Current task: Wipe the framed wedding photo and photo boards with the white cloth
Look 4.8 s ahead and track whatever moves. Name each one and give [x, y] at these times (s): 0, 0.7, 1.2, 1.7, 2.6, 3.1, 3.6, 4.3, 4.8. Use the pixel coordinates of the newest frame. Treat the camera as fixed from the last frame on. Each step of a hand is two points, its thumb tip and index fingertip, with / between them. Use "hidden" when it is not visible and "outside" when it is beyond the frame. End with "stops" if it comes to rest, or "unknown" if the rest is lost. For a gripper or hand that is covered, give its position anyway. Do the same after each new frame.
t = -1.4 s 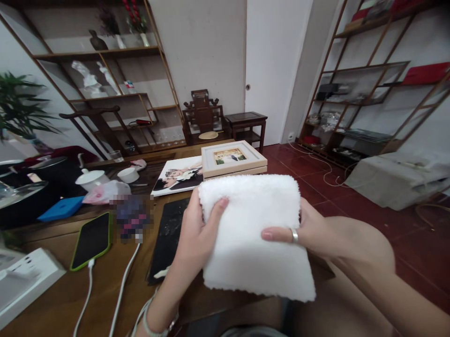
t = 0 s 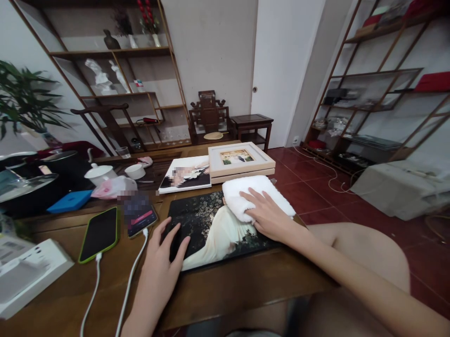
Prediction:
folded white cloth: [257, 198] [260, 203] [254, 200] [255, 211] [249, 196] [267, 244] [245, 191] [247, 224] [243, 232]
left hand: [188, 239]/[183, 225] [193, 241]/[187, 221] [178, 236]/[181, 220] [182, 238]/[184, 221] [184, 238]/[185, 221] [183, 238]/[185, 221] [183, 238]/[185, 221] [185, 239]/[185, 222] [179, 239]/[183, 221]
right hand: [258, 219]/[245, 217] [269, 224]/[254, 223] [259, 223]/[241, 219] [255, 232]/[237, 228] [252, 213]/[237, 213] [281, 282]/[260, 285] [242, 203]/[230, 201] [247, 253]/[228, 250] [238, 260]/[225, 261]

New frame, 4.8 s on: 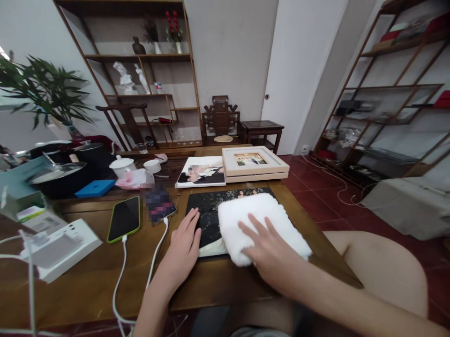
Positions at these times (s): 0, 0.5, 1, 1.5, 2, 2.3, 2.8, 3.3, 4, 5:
folded white cloth: [259, 227] [242, 194] [249, 226] [240, 232] [241, 199] [229, 239] [271, 206] [214, 195] [283, 225] [282, 236]
left hand: [199, 228]/[200, 213] [197, 228]/[201, 213] [197, 227]/[202, 213] [197, 226]/[201, 213] [197, 225]/[201, 212] [190, 218]/[193, 207] [204, 227]/[206, 217] stops
right hand: [254, 253]/[241, 254] [236, 208]/[221, 206] [249, 255]/[230, 256] [230, 265]/[217, 261] [232, 214]/[218, 211] [219, 278]/[206, 273] [270, 222]/[256, 223] [203, 210]/[193, 211] [292, 254]/[267, 254] [294, 271]/[265, 270]

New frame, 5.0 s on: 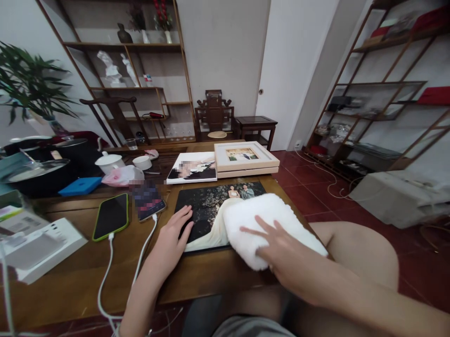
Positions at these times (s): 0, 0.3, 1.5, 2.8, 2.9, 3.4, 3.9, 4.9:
folded white cloth: [269, 229] [253, 207] [238, 189] [246, 231] [237, 210] [238, 228] [221, 190] [220, 206]
left hand: [192, 223]/[195, 213] [192, 223]/[195, 213] [191, 223]/[195, 210] [186, 223]/[191, 210] [186, 223]/[191, 210] [188, 223]/[191, 210] [187, 223]/[192, 210] [185, 219]/[187, 201]
right hand: [279, 262]/[251, 262] [255, 227]/[236, 227] [236, 204]/[222, 204] [245, 263]/[221, 260] [233, 230]/[215, 228] [231, 260]/[215, 257] [215, 202]/[205, 204] [216, 224]/[201, 228]

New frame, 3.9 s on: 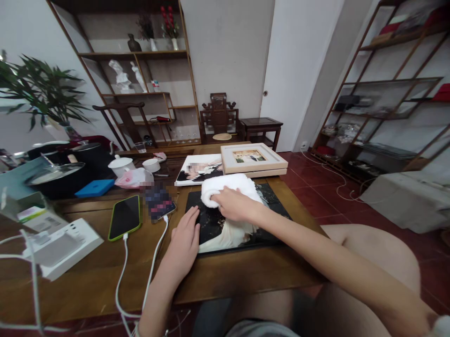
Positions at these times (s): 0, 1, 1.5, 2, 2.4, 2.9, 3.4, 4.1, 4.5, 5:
folded white cloth: [231, 191] [231, 207] [263, 208] [205, 189] [251, 184] [284, 236] [266, 187] [265, 196] [275, 214] [257, 192]
left hand: [198, 224]/[202, 211] [197, 220]/[198, 203] [204, 224]/[207, 212] stops
right hand: [226, 204]/[214, 205] [227, 226]/[212, 229] [268, 229]/[252, 230] [195, 200]/[192, 204] [253, 192]/[247, 196] [298, 267]/[280, 275] [267, 200]/[256, 200] [271, 211]/[259, 213] [281, 239]/[262, 238] [258, 206]/[246, 207]

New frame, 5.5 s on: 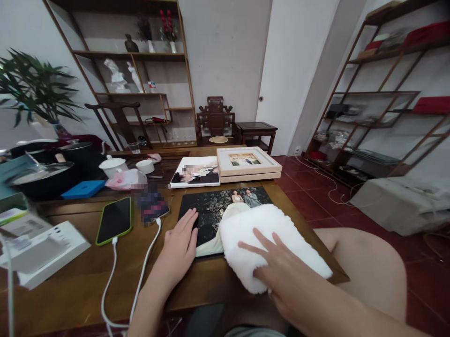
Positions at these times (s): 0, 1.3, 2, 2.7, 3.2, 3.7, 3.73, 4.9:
folded white cloth: [269, 245] [236, 193] [238, 215] [248, 231] [232, 207] [251, 221] [254, 215] [266, 200]
right hand: [275, 291]/[248, 288] [230, 206]/[219, 206] [233, 236]/[218, 235] [251, 259]/[230, 256] [233, 219]/[218, 220] [257, 242]/[240, 247] [256, 235]/[241, 239] [267, 216]/[255, 219]

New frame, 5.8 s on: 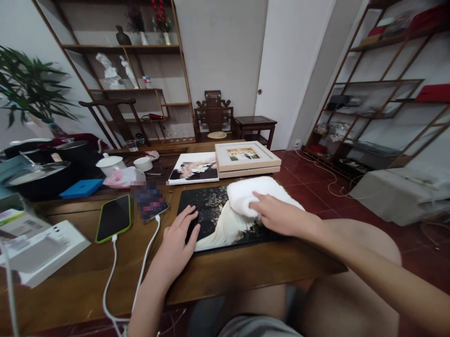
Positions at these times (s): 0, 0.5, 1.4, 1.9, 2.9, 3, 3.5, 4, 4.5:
folded white cloth: [262, 197] [257, 202] [255, 196] [273, 237] [250, 220] [239, 200] [248, 239] [226, 190] [247, 248]
right hand: [265, 214]/[252, 216] [263, 220]/[252, 224] [257, 212]/[244, 214] [274, 271]/[250, 269] [246, 242]/[230, 244] [234, 215]/[222, 217] [238, 283]/[227, 275] [219, 202]/[208, 202] [247, 297]/[227, 292]

